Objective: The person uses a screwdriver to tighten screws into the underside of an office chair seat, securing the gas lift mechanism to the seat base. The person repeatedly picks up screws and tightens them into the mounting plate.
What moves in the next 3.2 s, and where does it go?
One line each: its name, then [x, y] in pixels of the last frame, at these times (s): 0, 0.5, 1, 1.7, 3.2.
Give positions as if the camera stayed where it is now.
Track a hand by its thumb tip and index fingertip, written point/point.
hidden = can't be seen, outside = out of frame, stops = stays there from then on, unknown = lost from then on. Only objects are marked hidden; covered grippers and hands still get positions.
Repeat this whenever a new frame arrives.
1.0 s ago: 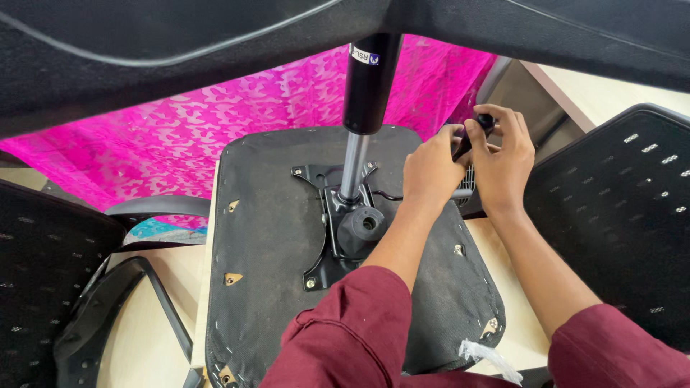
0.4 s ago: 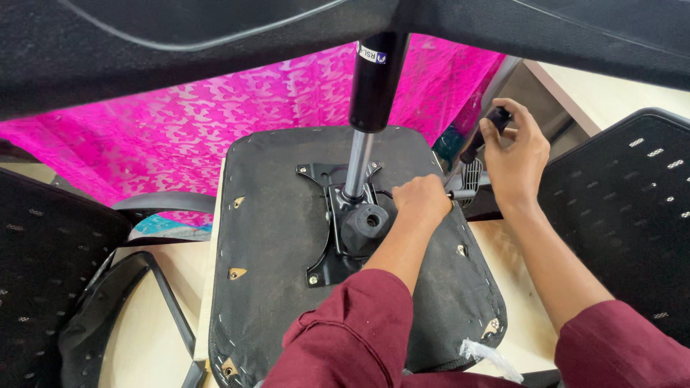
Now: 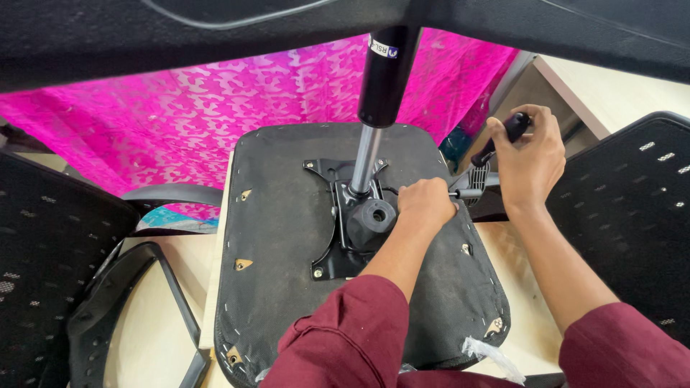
black-handled screwdriver: [487, 152] [482, 143] [489, 141] [360, 210] [258, 282]
silver screw: hidden hidden [356, 283] [356, 295] [245, 348]
left hand: [456, 207]/[440, 198] [466, 244]/[470, 233] [330, 302]/[320, 272] [351, 295]/[345, 291] [251, 352]/[238, 345]
right hand: [490, 122]/[517, 116] [480, 131]/[512, 107] [553, 118]/[587, 90] [381, 167]/[395, 127] [258, 261]/[258, 202]

